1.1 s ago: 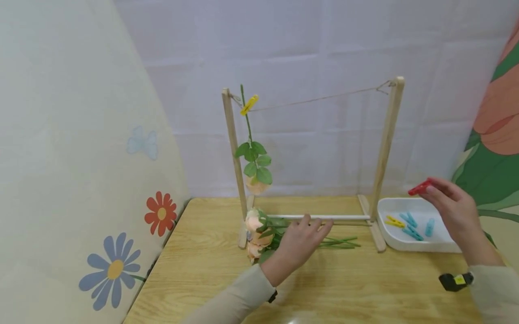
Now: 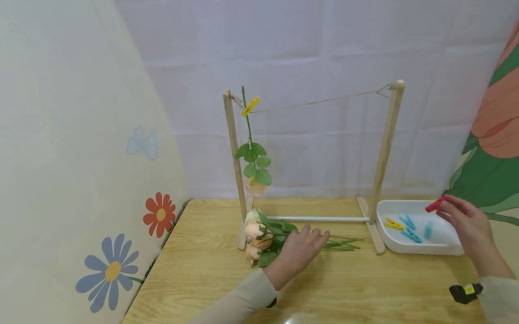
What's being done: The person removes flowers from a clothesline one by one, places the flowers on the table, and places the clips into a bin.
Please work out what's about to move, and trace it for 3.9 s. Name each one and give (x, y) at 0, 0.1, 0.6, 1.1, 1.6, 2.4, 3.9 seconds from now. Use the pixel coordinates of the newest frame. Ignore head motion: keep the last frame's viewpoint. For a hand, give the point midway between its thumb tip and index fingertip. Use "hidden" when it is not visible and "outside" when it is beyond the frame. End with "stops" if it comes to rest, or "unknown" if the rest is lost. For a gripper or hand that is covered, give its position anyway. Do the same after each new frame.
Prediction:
red clothespin: (435, 205) (436, 207) (441, 211) (449, 212) (440, 236) (440, 236) hidden
left hand: (302, 235) (301, 237) (302, 239) (301, 240) (298, 240) (286, 229) (257, 181)
right hand: (421, 197) (422, 198) (426, 203) (433, 204) (441, 203) (415, 185) (378, 156)

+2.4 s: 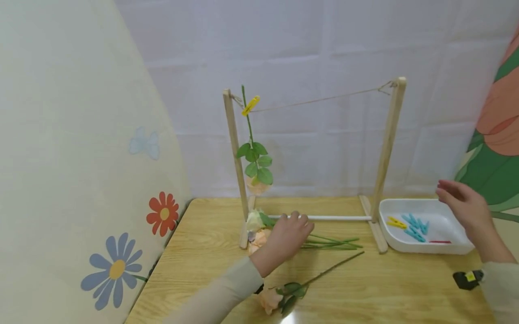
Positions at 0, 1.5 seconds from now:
left hand: (287, 228) (258, 181)
right hand: (418, 184) (379, 154)

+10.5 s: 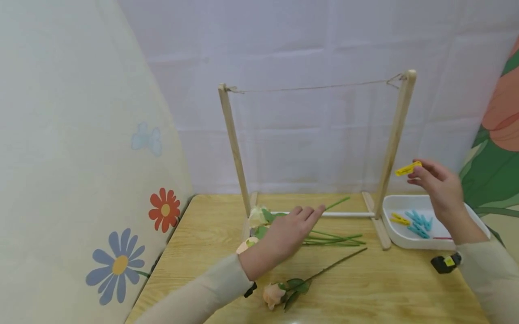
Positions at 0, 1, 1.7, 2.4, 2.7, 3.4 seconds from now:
yellow clothespin: (408, 168) (423, 184) (430, 188) (449, 198) (455, 202) (433, 229)
pale peach rose with broad green leaves: (280, 229) (287, 253) (288, 254) stops
left hand: (295, 215) (315, 246) (317, 245) stops
right hand: (395, 165) (409, 179) (416, 182) (430, 189) (435, 193) (437, 196)

